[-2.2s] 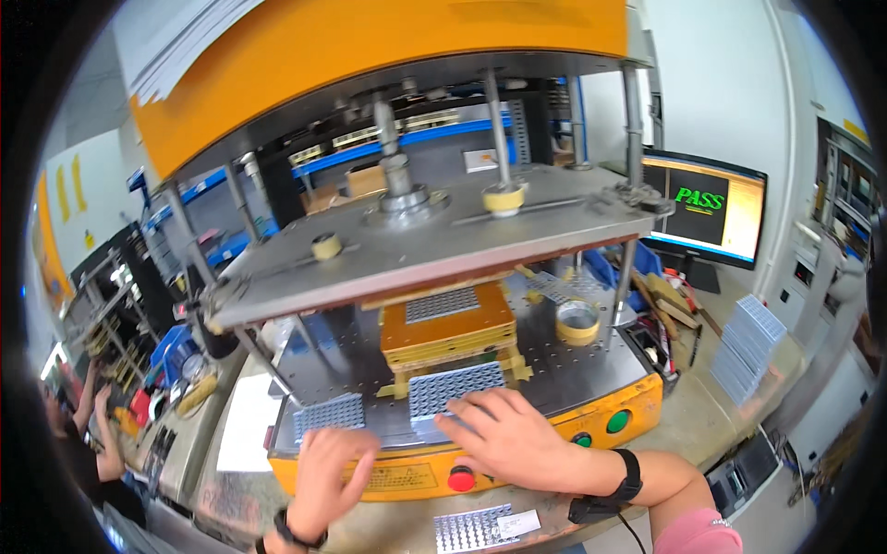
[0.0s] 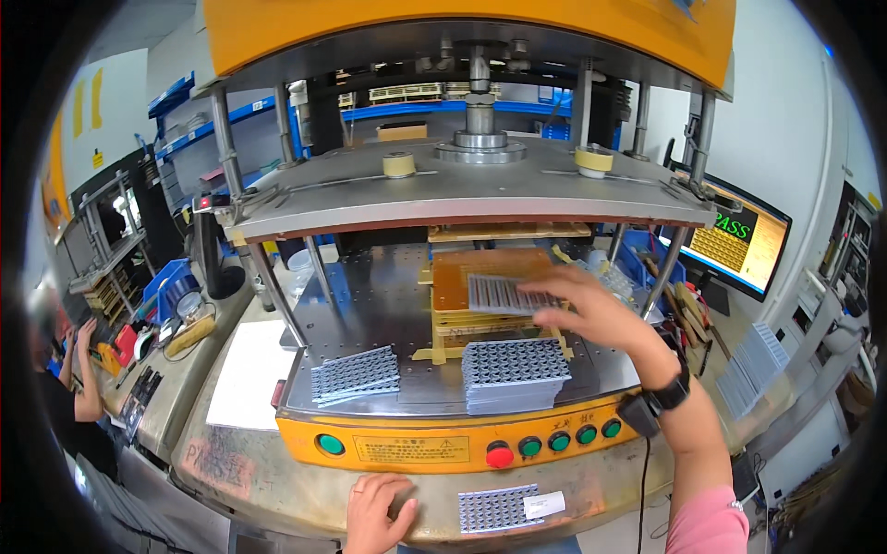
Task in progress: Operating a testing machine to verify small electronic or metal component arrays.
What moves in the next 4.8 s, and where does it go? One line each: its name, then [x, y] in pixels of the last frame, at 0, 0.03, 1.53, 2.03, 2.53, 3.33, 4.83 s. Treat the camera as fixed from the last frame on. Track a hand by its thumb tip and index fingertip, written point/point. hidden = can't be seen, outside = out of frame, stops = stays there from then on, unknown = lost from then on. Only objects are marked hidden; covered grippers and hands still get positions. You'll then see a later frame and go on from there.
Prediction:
grey perforated component panel: [513, 295] [514, 286] [358, 373] stops
left hand: [416, 502]/[412, 487] [416, 501]/[411, 486] [380, 488]/[367, 470] [369, 484]/[356, 476] [372, 485]/[365, 480] [446, 441]/[447, 436] [416, 503]/[415, 490]
right hand: [537, 331]/[526, 294] [533, 314]/[524, 280] [517, 419]/[512, 371] [508, 427]/[508, 384] [499, 423]/[499, 379] [508, 423]/[504, 379] [540, 374]/[529, 333]

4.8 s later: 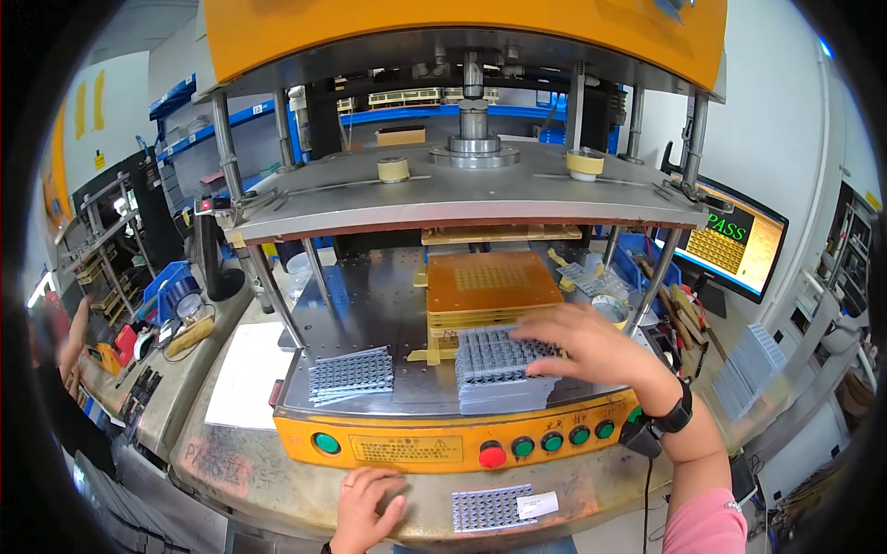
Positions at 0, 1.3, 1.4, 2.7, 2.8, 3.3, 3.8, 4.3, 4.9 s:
grey perforated component panel: [509, 352] [493, 273] [491, 274] hidden hidden hidden [507, 274] [484, 262] [355, 369]
grey perforated component panel: hidden [506, 363] [506, 363] [506, 363] [506, 363] [506, 363] [506, 363] [506, 363] [513, 284]
left hand: [409, 503]/[408, 490] [409, 498]/[408, 494] [408, 498]/[407, 494] [279, 469]/[286, 462] [277, 474]/[284, 468] [274, 474]/[280, 468] [420, 382]/[425, 376] [466, 279]/[459, 252] [347, 421]/[339, 392]
right hand: [530, 375]/[520, 334] [505, 288]/[493, 272] [504, 288]/[491, 273] [538, 437]/[504, 396] [538, 436]/[503, 396] [525, 446]/[497, 403] [519, 394]/[516, 355] [517, 392]/[508, 359] [527, 302]/[520, 280]

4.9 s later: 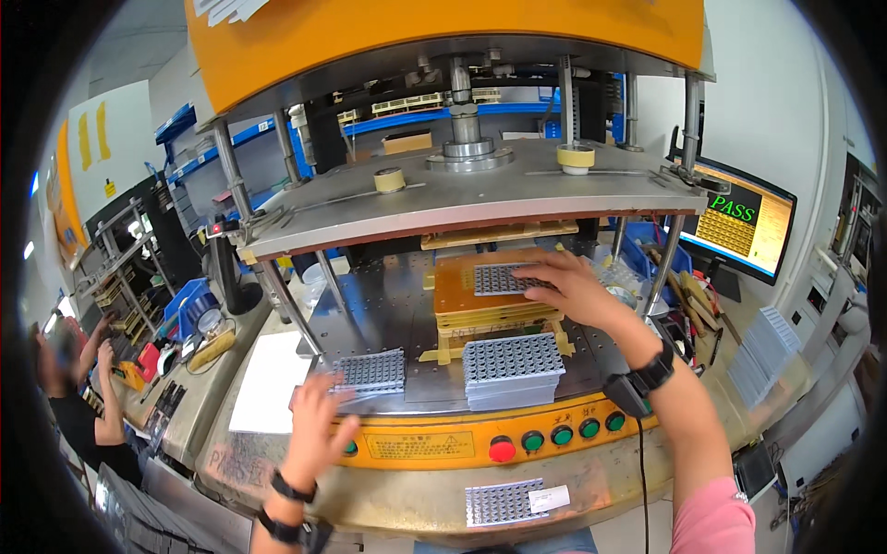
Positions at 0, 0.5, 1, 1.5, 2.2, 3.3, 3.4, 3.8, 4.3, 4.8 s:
grey perforated component panel: [511, 280] [491, 270] [494, 272] [490, 273] [491, 273] [490, 274] [490, 274] [487, 275] [487, 275] hidden
left hand: [358, 422]/[349, 394] [409, 494]/[411, 488] [405, 492]/[409, 489] [397, 493]/[399, 501] [401, 492]/[402, 497] [401, 494]/[400, 498] [401, 494]/[399, 499] [392, 495]/[393, 497] [380, 481]/[365, 468] [369, 483]/[364, 479]
right hand: [527, 296]/[519, 274] [504, 284]/[494, 268] [506, 286]/[493, 268] [544, 314]/[537, 291] [500, 286]/[492, 268] [502, 288]/[492, 271] [501, 287]/[493, 272] [502, 341]/[488, 295] [503, 438]/[495, 383] [490, 435]/[483, 381]

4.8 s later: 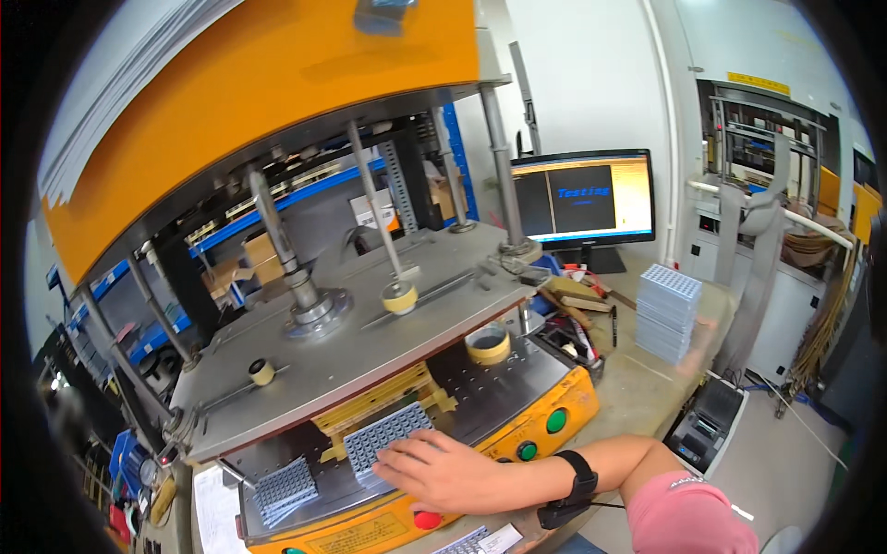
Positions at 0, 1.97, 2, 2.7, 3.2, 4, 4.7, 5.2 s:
grey perforated component panel: [388, 439] [389, 442] [394, 439] [361, 355] [362, 358] hidden hidden hidden
left hand: outside [288, 510]/[274, 485] [294, 516]/[279, 491] outside outside outside outside outside
right hand: [415, 507]/[380, 465] [417, 460]/[394, 421] [418, 459]/[399, 421] [373, 368]/[360, 353] [373, 367]/[359, 355] [423, 504]/[390, 467] [413, 508]/[380, 469] [402, 493]/[356, 440]

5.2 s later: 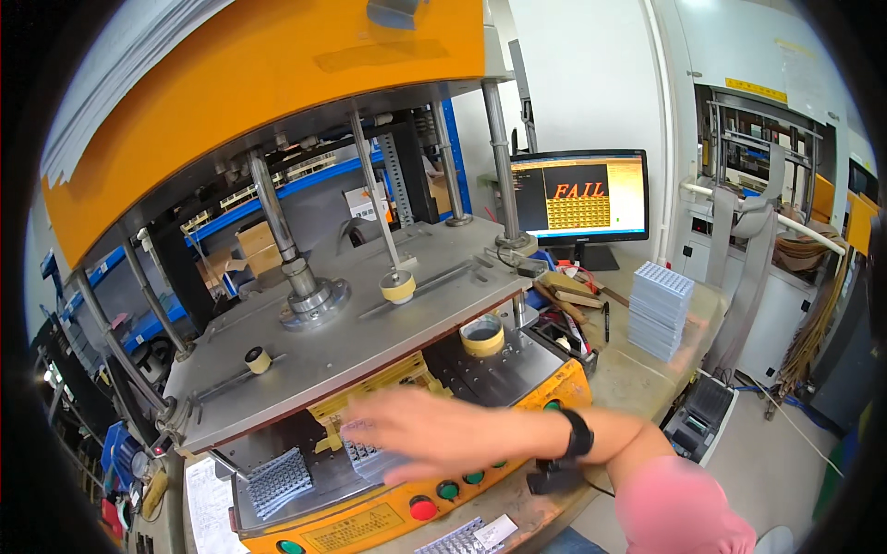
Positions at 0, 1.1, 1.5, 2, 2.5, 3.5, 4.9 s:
grey perforated component panel: hidden [351, 354] [343, 357] [343, 357] hidden hidden [277, 481]
perforated panel with white label: [455, 542] [455, 542] [455, 542] outside [445, 533] [426, 542] [449, 535]
left hand: outside outside outside outside outside outside [280, 511]/[265, 485]
right hand: [395, 482]/[349, 429] [346, 414]/[344, 361] [425, 524]/[370, 472] outside/[456, 545] outside outside [413, 444]/[392, 410]

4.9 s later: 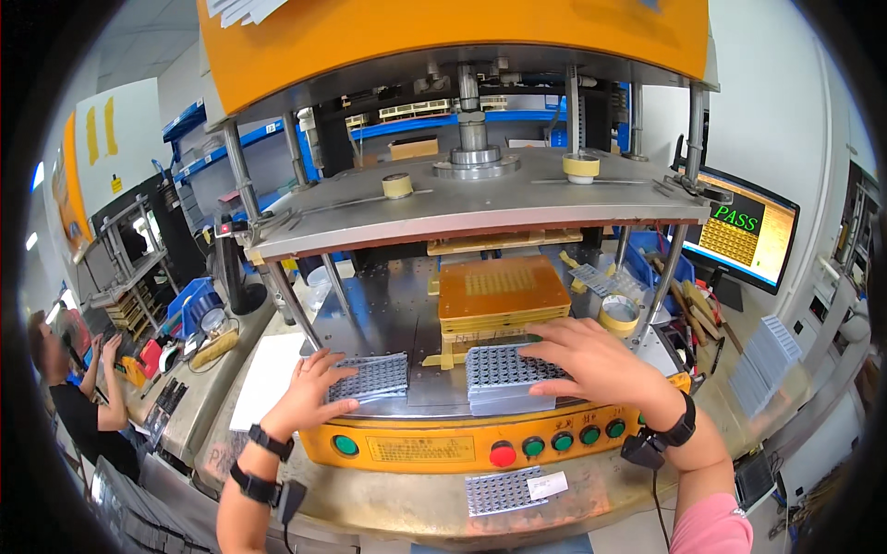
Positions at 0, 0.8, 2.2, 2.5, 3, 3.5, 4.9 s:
grey perforated component panel: [516, 366] [502, 277] [370, 375] stops
left hand: [353, 404]/[351, 375] [426, 509]/[423, 498] [384, 483]/[369, 469] [378, 484]/[370, 475] [377, 485]/[374, 479] [389, 475]/[384, 467] [384, 453]/[378, 427]
right hand: [535, 387]/[529, 349] [510, 291]/[497, 273] [504, 434]/[498, 383] [504, 434]/[496, 383] [493, 431]/[487, 383] [492, 436]/[485, 386] [522, 389]/[516, 347]

